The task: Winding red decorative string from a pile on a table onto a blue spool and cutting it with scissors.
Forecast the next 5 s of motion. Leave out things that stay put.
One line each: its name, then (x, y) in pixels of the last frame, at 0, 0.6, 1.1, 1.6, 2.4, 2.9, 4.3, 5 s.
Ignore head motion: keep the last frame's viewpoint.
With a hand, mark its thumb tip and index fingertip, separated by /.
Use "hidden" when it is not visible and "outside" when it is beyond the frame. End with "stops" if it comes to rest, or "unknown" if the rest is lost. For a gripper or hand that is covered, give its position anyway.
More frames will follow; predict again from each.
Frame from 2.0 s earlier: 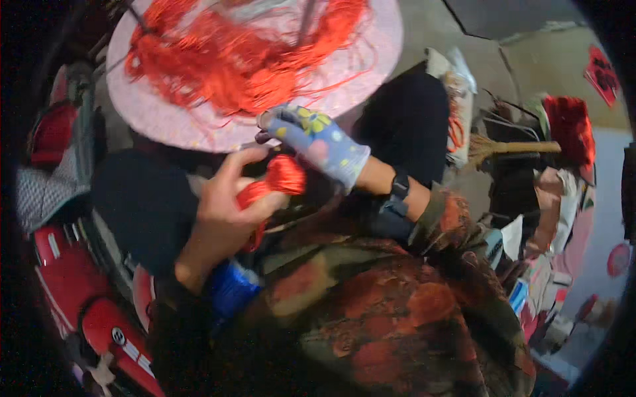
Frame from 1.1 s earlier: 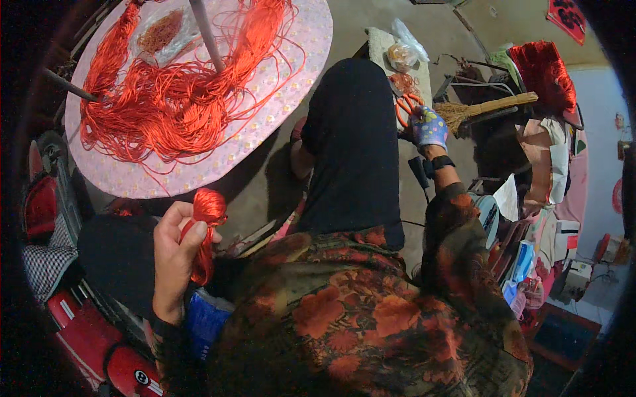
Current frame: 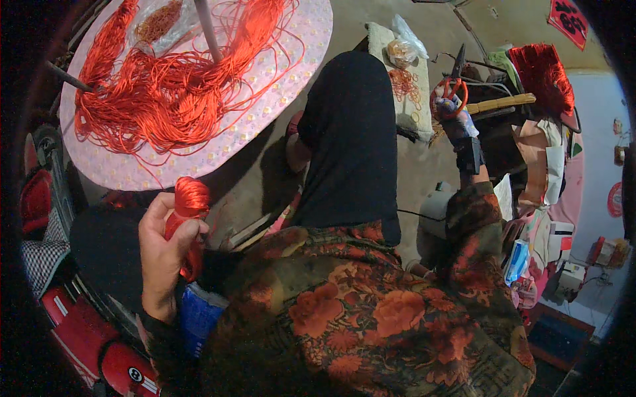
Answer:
small coiled bundle of red string: (189, 216) (148, 235) (125, 268) (120, 286) (119, 257) (135, 252) (153, 254) (104, 298)
orange-handled scissors: (453, 87) (352, 94) (264, 205) (253, 220) (210, 210) (213, 214) (404, 116) (404, 116)
left hand: (193, 221)/(190, 204) (118, 221)/(137, 209) (97, 272)/(104, 261) (96, 299)/(104, 281) (94, 266)/(102, 257) (113, 251)/(119, 240) (147, 242)/(148, 248) (64, 302)/(77, 294)
right hand: (437, 97)/(434, 92) (364, 126)/(333, 120) (296, 225)/(259, 210) (280, 227)/(257, 232) (220, 218)/(205, 228) (217, 224)/(204, 232) (410, 89)/(415, 81) (207, 200)/(217, 211)

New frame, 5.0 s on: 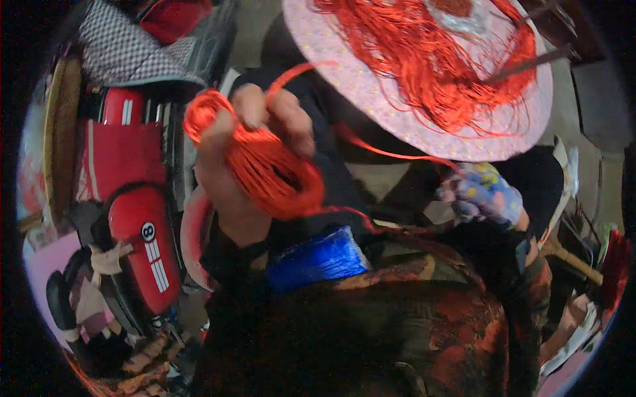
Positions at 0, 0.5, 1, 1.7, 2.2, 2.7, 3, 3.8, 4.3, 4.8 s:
small coiled bundle of red string: (256, 159) (236, 133) (236, 133) (236, 133) (236, 133) (236, 133) (236, 133) (236, 133) (236, 133) hidden
blue packet used as a spool: (316, 260) (316, 260) (316, 260) (326, 264) (363, 255) (362, 232) (364, 229) (398, 252) (373, 167) (362, 146)
large loose skein of red string: (432, 69) (418, 64) (440, 110) (443, 103) (449, 94) (452, 90) (448, 81) (441, 56) (451, 61) (454, 66)
round pink turntable with pegs: (427, 60) (427, 60) (427, 60) (427, 60) (427, 60) (427, 60) (427, 60) (449, 48) (453, 55) (447, 60)
left hand: (203, 112)/(240, 125) (162, 115)/(165, 108) (333, 304)/(334, 217) (323, 293)/(290, 244) (351, 290)/(335, 227) (356, 254)/(344, 202) (347, 262)/(338, 185) (380, 270)/(386, 207) (373, 195)/(352, 149) (322, 175)/(349, 139)
right hand: (457, 186)/(442, 195) (470, 185)/(460, 180) (390, 288)/(372, 266) (390, 250)/(385, 238) (384, 219)/(376, 208) (403, 234)/(403, 211) (404, 199)/(397, 192) (443, 186)/(435, 176) (435, 228)/(439, 220) (441, 204)/(433, 192)

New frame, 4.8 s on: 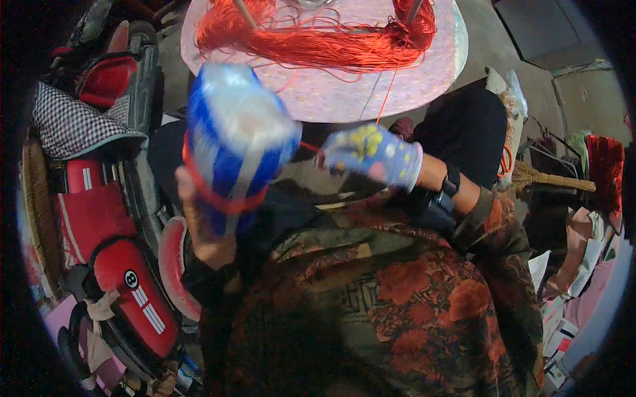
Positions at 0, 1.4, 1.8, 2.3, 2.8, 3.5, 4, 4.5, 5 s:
blue packet used as a spool: (235, 144) (277, 141) (282, 151) (286, 164) (309, 232) (258, 140) (290, 211) (309, 192) (299, 175)
large loose skein of red string: (318, 45) (326, 40) (347, 29) (352, 40) (326, 52) (351, 43) (314, 53) (314, 56) (304, 42)
round pink turntable with pegs: (324, 42) (307, 68) (316, 47) (321, 48) (313, 55) (327, 55) (309, 58) (304, 55) (304, 52)
left hand: (196, 174)/(228, 143) (275, 143)/(260, 127) (240, 152)/(266, 121) (251, 170)/(266, 135) (270, 214)/(292, 176) (211, 159)/(230, 126) (244, 194)/(268, 150) (293, 194)/(284, 158) (288, 185)/(274, 152)
right hand: (334, 168)/(327, 160) (339, 182)/(338, 174) (348, 158)/(342, 156) (340, 145)/(336, 142) (336, 138)/(333, 131) (338, 138)/(338, 139) (331, 147)/(329, 141) (325, 147)/(327, 139) (330, 173)/(331, 165)

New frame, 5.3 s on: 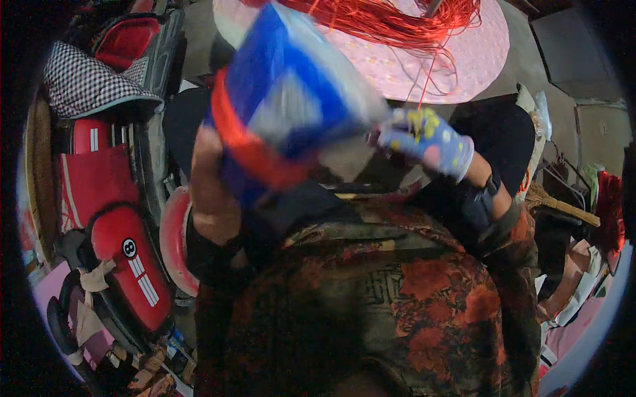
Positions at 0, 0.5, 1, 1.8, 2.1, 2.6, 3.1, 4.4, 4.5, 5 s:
blue packet used as a spool: (283, 104) (301, 130) (316, 183) (340, 182) (292, 106) (326, 147) (333, 191) (306, 216) (270, 98) (330, 195)
large loose skein of red string: (397, 22) (396, 18) (405, 26) (367, 44) (397, 34) (367, 32) (371, 33) (364, 0) (372, 3) (380, 2)
round pink turntable with pegs: (383, 35) (371, 31) (360, 31) (355, 40) (372, 38) (359, 32) (359, 27) outside outside outside
left hand: (229, 121)/(268, 99) (252, 145)/(271, 105) (262, 161)/(291, 125) (329, 188)/(322, 151) (245, 136)/(266, 115) (286, 159)/(295, 113) (302, 184)/(315, 129) (277, 198)/(308, 143) (224, 122)/(254, 95) (265, 168)/(312, 131)
right hand: (379, 143)/(375, 139) (378, 141)/(374, 136) (379, 137)/(377, 134) (369, 163)/(376, 148) (377, 161)/(378, 161) (377, 147)/(372, 146) (380, 133)/(374, 131) (378, 118)/(374, 112) (382, 151)/(377, 148) (376, 141)/(370, 139)

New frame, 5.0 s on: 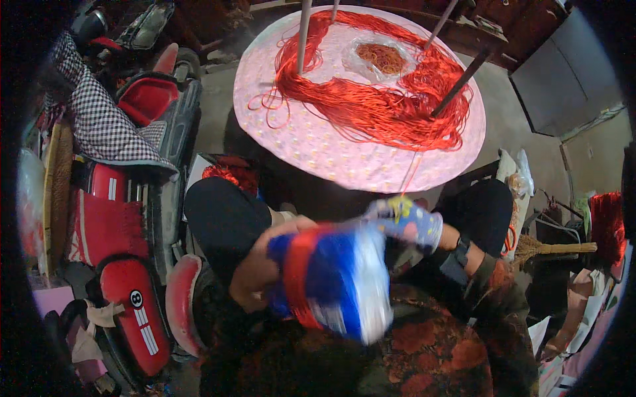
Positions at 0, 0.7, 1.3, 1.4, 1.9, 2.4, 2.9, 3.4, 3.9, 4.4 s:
blue packet used as a spool: (330, 278) (309, 210) (300, 208) (313, 221) (299, 212) (328, 297) (351, 274) (348, 279) (336, 265) (321, 247)
large loose skein of red string: (373, 111) (366, 123) (353, 137) (347, 134) (349, 133) (354, 141) (353, 133) (368, 133) (377, 134) (386, 140)
round pink turntable with pegs: (362, 95) (354, 95) (357, 99) (349, 98) (352, 99) (348, 117) (357, 136) (357, 142) stops
left hand: (284, 258)/(318, 228) (297, 226)/(294, 203) (277, 225)/(285, 198) (311, 238)/(294, 209) (271, 228)/(292, 201) (291, 271)/(318, 235) (337, 274)/(336, 244) (339, 280)/(335, 253) (331, 265)/(322, 236) (318, 254)/(306, 227)
right hand: (368, 234)/(363, 231) (360, 262)/(358, 257) (370, 252)/(367, 248) (371, 273)/(368, 266) (374, 248)/(369, 244) (372, 232)/(368, 230) (365, 225)/(363, 222) (363, 245)/(361, 235) (369, 250)/(370, 240) (367, 262)/(369, 254)

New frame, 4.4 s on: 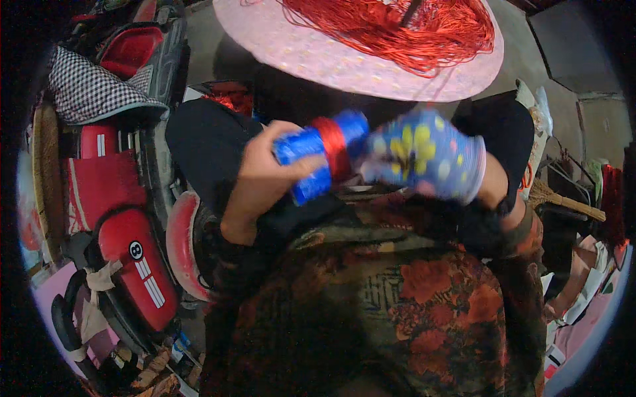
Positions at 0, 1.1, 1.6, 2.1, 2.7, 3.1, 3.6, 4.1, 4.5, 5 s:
blue packet used as a spool: (321, 156) (329, 135) (301, 113) (308, 156) (291, 120) (338, 206) (343, 191) (318, 139) (307, 135) (330, 179)
large loose skein of red string: (397, 30) (370, 45) (369, 36) (377, 41) (363, 23) (394, 20) (394, 22) (400, 32) (380, 40) (366, 45)
round pink turntable with pegs: (360, 33) (374, 35) (365, 36) (367, 37) (366, 33) (369, 30) (366, 26) (367, 28) (360, 38) (363, 34)
left hand: (318, 164)/(304, 134) (314, 145)/(303, 122) (272, 119)/(288, 102) (251, 144)/(290, 119) (260, 132)/(274, 112) (311, 195)/(322, 155) (325, 191)/(322, 151) (319, 147)/(305, 123) (274, 141)/(294, 117) (302, 180)/(307, 136)
right hand: (376, 173)/(378, 164) (375, 186)/(384, 176) (379, 183)/(379, 176) (381, 149)/(376, 145) (373, 166)/(372, 163) (376, 128)/(373, 127) (370, 136)/(370, 131) (380, 175)/(382, 165) (375, 181)/(372, 177) (374, 164)/(369, 162)

